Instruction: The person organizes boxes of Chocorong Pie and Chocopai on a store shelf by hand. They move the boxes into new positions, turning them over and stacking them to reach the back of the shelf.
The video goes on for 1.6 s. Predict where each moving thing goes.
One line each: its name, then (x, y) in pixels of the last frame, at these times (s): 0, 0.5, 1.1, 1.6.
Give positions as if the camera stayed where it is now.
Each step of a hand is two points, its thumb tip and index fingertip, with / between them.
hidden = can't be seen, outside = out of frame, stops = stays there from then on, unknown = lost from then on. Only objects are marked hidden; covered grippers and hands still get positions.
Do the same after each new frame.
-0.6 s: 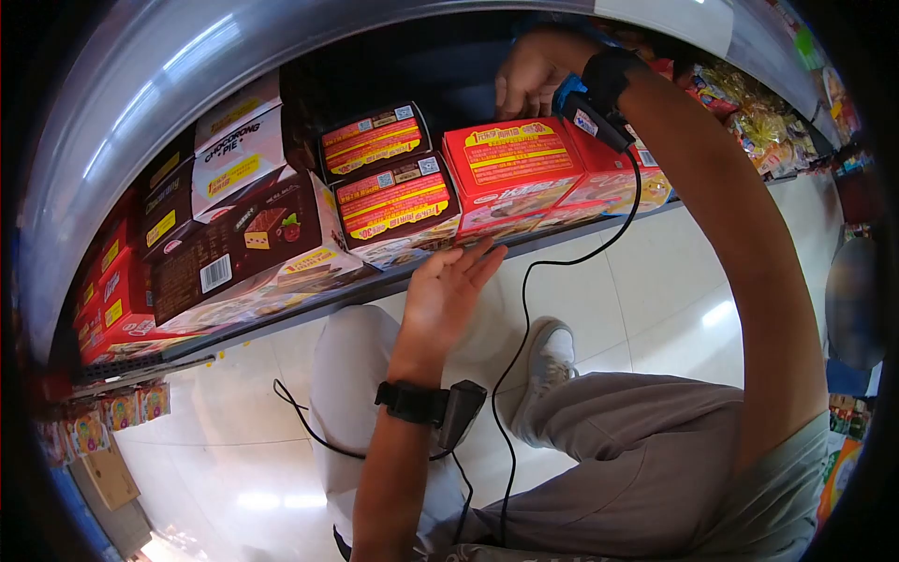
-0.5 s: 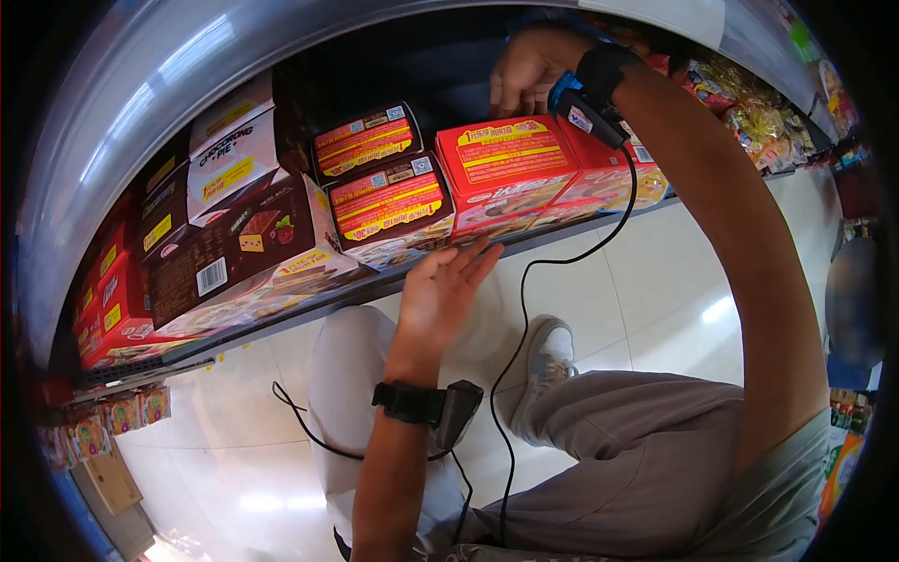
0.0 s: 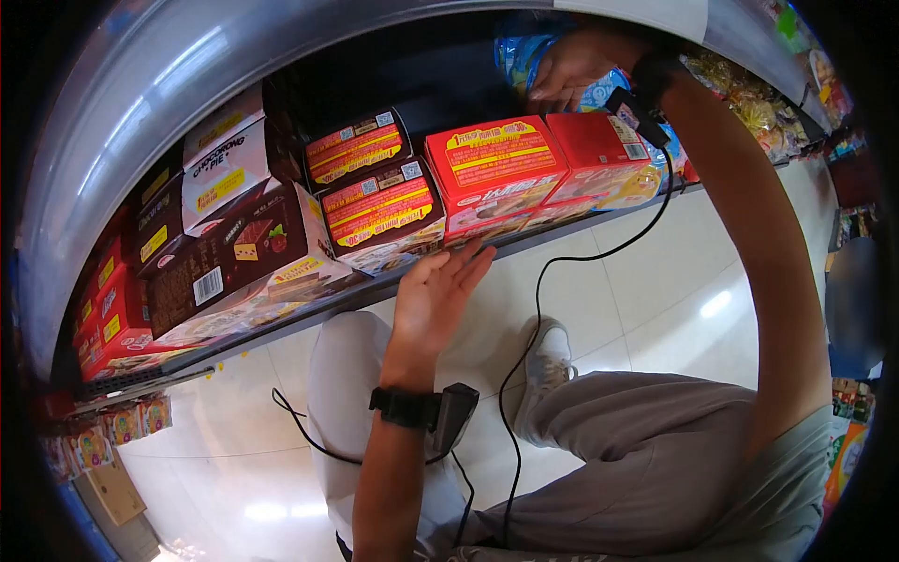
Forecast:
red Chocopai box with barcode side: (597, 155) (588, 159) (604, 87) (596, 75)
red Chocopai box with yellow promotional label: (494, 170) (494, 170) (494, 170) (495, 140)
left hand: (444, 252)/(467, 232) (446, 253)/(474, 246) (532, 273)/(524, 234) (505, 135)/(477, 74)
right hand: (530, 100)/(536, 113) (625, 186)/(564, 126) (612, 107)/(597, 49) (593, 88)/(602, 65)

